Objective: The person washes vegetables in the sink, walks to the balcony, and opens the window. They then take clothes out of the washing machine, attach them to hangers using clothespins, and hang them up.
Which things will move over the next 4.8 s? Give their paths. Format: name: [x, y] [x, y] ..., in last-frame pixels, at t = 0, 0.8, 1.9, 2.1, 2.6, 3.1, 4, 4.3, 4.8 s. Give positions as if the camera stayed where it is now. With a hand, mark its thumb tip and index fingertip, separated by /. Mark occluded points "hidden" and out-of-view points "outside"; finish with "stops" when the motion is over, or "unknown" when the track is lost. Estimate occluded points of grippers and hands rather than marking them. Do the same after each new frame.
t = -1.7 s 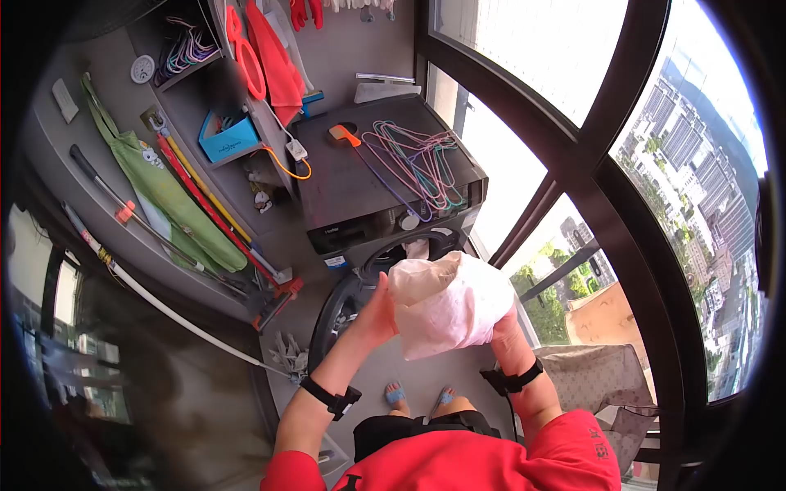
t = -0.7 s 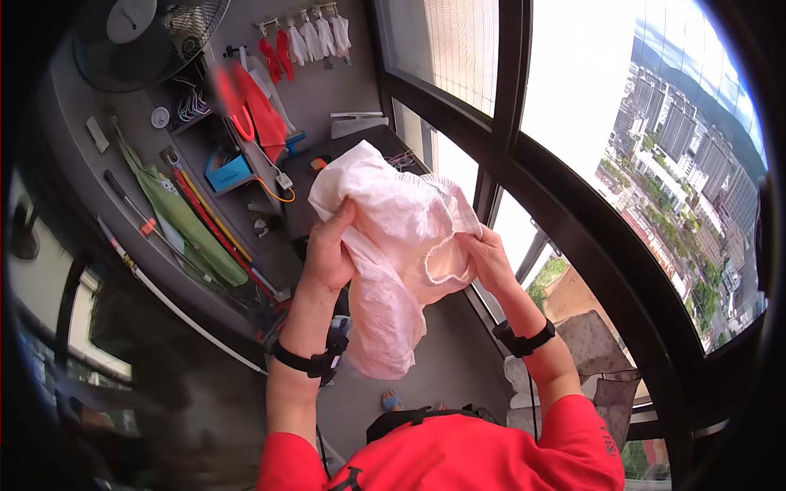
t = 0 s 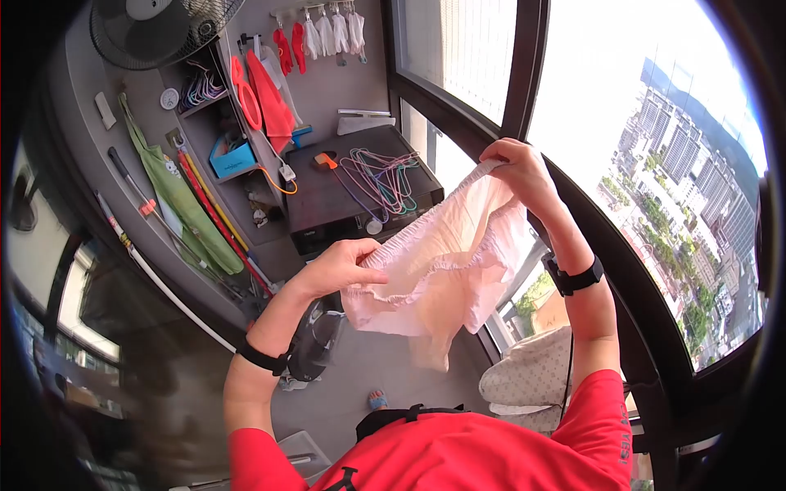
pale pink pants: [436, 270] [396, 290] [308, 290] [304, 296] [274, 318] [214, 386] [198, 485] [226, 484] [233, 475]
purple clothes hanger: [361, 194] [361, 194] [361, 188] [361, 185] [348, 180] [338, 184] [152, 338] [196, 399] [201, 411]
left hand: [386, 280]/[392, 256] [306, 327]/[323, 310] [249, 345]/[257, 303] [250, 343]/[252, 302] [199, 366]/[203, 317] [150, 406]/[162, 356] unknown
right hand: [491, 166]/[487, 157] [476, 248]/[460, 240] [386, 219]/[394, 213] [380, 211]/[388, 210] [390, 214]/[386, 215] [336, 224]/[331, 212] [194, 314]/[197, 334] [212, 375]/[219, 379] [197, 423]/[206, 417]

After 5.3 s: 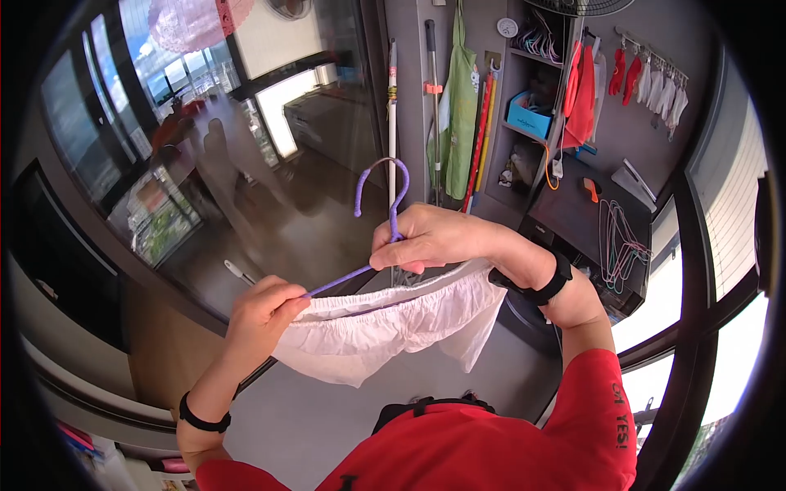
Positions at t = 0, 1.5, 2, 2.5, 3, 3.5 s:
pale pink pants: [387, 325] hidden hidden hidden [383, 238] [344, 297]
purple clothes hanger: [381, 258] hidden hidden hidden [287, 235] [249, 288]
wooden clothespin: hidden hidden hidden hidden [462, 117] [397, 192]

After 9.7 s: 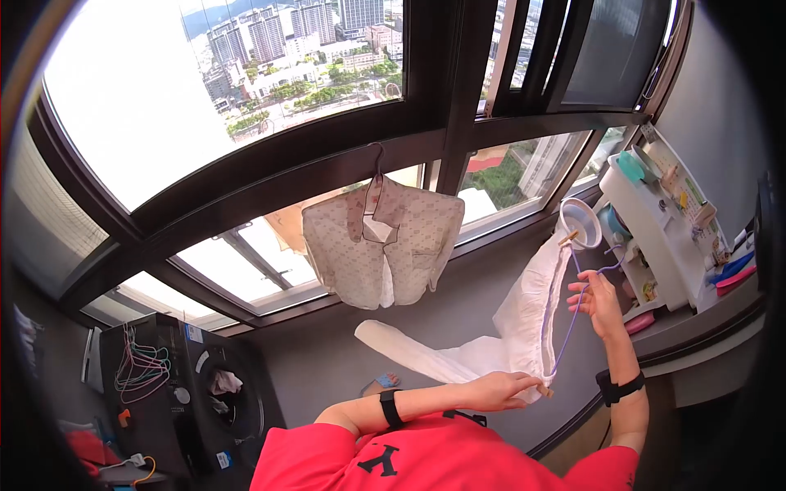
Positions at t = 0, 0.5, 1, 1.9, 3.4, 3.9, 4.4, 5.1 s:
pale pink pants: [516, 325] [477, 319] [437, 284] [391, 247] [386, 242] [371, 232] stops
purple clothes hanger: [575, 301] [500, 283] [409, 224] [388, 185] [385, 184] [384, 185] [384, 185] hidden
wooden clothespin: [544, 392] [574, 338] [532, 286] [460, 210] [459, 209] [457, 208] [457, 208] hidden
wooden clothespin: [569, 238] [421, 254] [339, 246] [324, 202] stops
left hand: [521, 405]/[538, 381] [378, 405]/[373, 392] [318, 419]/[312, 410] [342, 419]/[333, 413] [360, 305]/[351, 293] [366, 311]/[360, 304] [356, 469]/[352, 469] [377, 474]/[379, 477]
right hand: [593, 272]/[581, 277] [499, 265]/[487, 274] [398, 214]/[392, 224] [376, 175]/[387, 183] [441, 188]/[438, 180] [401, 262]/[398, 259] [328, 362]/[328, 360] [260, 397]/[262, 397]

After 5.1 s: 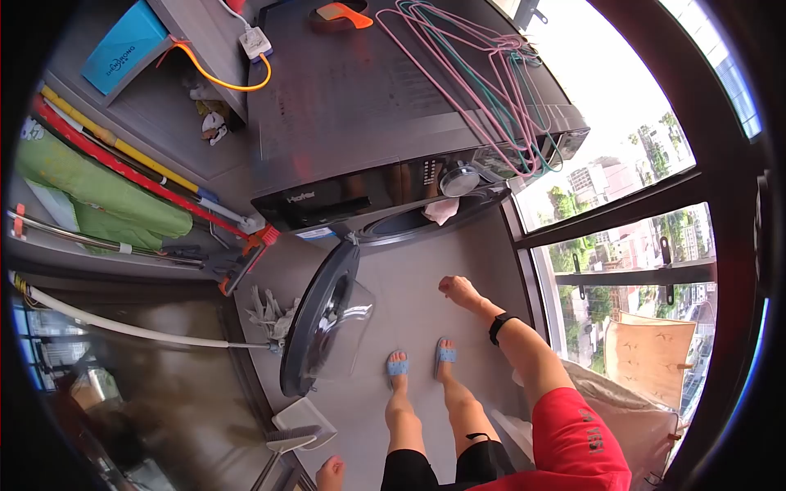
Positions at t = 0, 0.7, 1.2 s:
pale pink patterned garment: [441, 211] [431, 212] [441, 242]
left hand: [342, 465]/[335, 459] [366, 468]/[361, 464] [367, 459]/[361, 454]
right hand: [441, 288]/[440, 289] [446, 194]/[445, 195] [455, 250]/[445, 242]

